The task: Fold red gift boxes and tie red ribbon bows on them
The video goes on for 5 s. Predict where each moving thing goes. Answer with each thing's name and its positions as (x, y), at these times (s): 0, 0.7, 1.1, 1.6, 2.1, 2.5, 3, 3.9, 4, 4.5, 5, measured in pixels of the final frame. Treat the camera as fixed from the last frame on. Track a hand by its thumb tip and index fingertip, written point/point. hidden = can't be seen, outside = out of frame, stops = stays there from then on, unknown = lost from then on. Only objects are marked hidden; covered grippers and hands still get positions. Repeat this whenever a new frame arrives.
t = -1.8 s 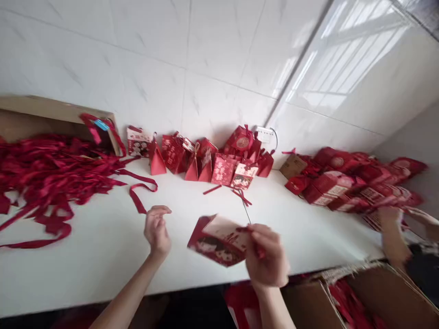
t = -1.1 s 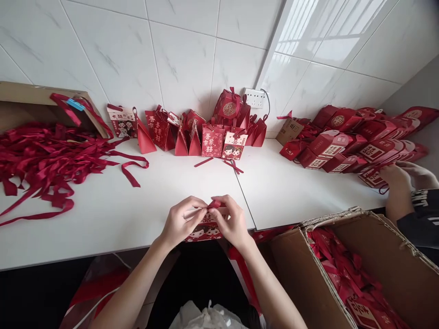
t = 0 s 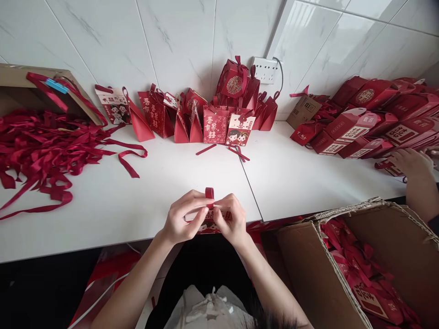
red gift box with cartoon couple print: (209, 220) (209, 220) (209, 221) (194, 223) (191, 217) (191, 218) (191, 218) (208, 218) (223, 229) (281, 237) (329, 295)
left hand: (205, 208)/(216, 202) (205, 208)/(216, 195) (206, 208)/(215, 194) (191, 209)/(199, 193) (187, 203)/(195, 190) (189, 205)/(195, 189) (188, 203)/(195, 187) (197, 231)/(182, 196) (215, 251)/(199, 213) (266, 231)/(259, 199) (290, 295)/(278, 254)
right hand: (215, 208)/(213, 208) (215, 209)/(213, 208) (216, 208)/(213, 207) (204, 208)/(199, 208) (200, 204)/(197, 206) (200, 204)/(198, 205) (200, 204)/(198, 203) (245, 199)/(241, 202) (275, 213)/(272, 210) (316, 245)/(298, 232) (418, 294)/(377, 272)

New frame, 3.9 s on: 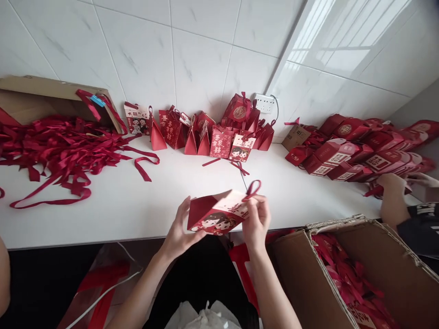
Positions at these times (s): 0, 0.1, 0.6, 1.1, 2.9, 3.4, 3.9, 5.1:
red gift box with cartoon couple print: (218, 214) (232, 221) (278, 229) (317, 279) hidden hidden hidden hidden
small red gift box with ribbon bow and cord handle: hidden hidden hidden hidden (194, 158) (194, 158) (206, 196) (217, 208)
left hand: (206, 225)/(195, 195) (224, 240)/(213, 206) (268, 215)/(262, 197) (286, 278)/(276, 247) (312, 271)/(328, 273) (193, 146)/(184, 137) (206, 202)/(188, 177) (213, 219)/(209, 230)
right hand: (250, 198)/(247, 201) (274, 208)/(271, 208) (306, 238)/(292, 230) (380, 273)/(354, 262) unknown

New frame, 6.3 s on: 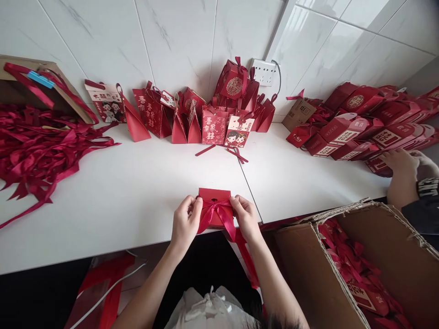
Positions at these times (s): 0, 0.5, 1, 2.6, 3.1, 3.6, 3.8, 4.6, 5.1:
small red gift box with ribbon bow and cord handle: (215, 209) (218, 208) (243, 220) hidden outside outside (360, 319) (352, 297) hidden
left hand: (201, 199)/(193, 215) (205, 198)/(199, 211) (258, 264)/(249, 273) (327, 275)/(345, 279) (324, 271)/(334, 266) (323, 271)/(333, 267) (322, 271)/(333, 267) (326, 277)/(336, 271) (320, 278)/(333, 270)
right hand: (231, 196)/(236, 211) (228, 220)/(236, 191) (245, 243)/(283, 214) unknown

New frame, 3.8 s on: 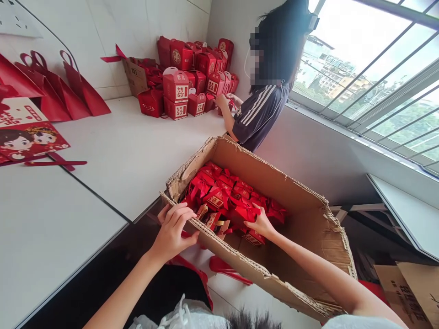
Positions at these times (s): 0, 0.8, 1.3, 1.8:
small red gift box with ribbon bow and cord handle: (246, 216) (238, 208) hidden hidden
left hand: (193, 226)/(195, 217) (196, 228)/(197, 219) (199, 230)/(203, 216) outside
right hand: (245, 221)/(249, 205) (234, 200)/(235, 196) unknown

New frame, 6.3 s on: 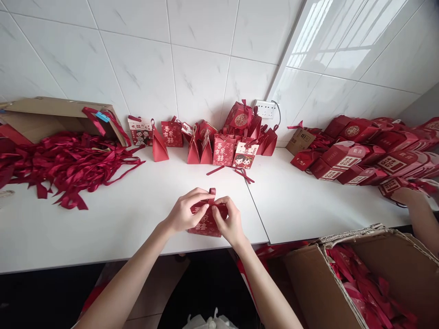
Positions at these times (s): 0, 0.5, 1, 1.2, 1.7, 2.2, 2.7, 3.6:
red triangular gift box with gold characters and floral pattern: (208, 220) (208, 219) (206, 217) (215, 211) (270, 242) (267, 217) (285, 219) (328, 245)
left hand: (206, 203)/(215, 199) (205, 204)/(216, 195) (196, 211)/(186, 183) (201, 227)/(189, 199) (250, 264)/(243, 217) (281, 239)/(256, 190) (262, 196)/(266, 202) (294, 230)/(288, 219)
right hand: (215, 207)/(214, 206) (215, 207)/(215, 207) (220, 213)/(223, 202) (235, 207)/(233, 205) (287, 222)/(277, 221) (284, 229)/(271, 221) (324, 224)/(310, 219) (375, 262)/(362, 261)

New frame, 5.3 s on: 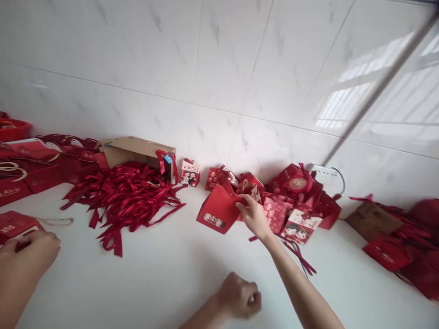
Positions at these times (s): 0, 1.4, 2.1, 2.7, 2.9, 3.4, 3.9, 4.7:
plain red triangular gift box with small label: (219, 209) outside outside outside outside outside outside hidden
left hand: (261, 279)/(258, 290) (332, 311)/(320, 309) (327, 318)/(346, 312) (323, 314)/(336, 310) (322, 313)/(333, 307) (325, 323)/(303, 258) outside unknown
right hand: (238, 203)/(235, 199) (330, 323)/(336, 327) outside (345, 328)/(338, 324) (345, 327)/(338, 324) outside/(338, 319) outside unknown

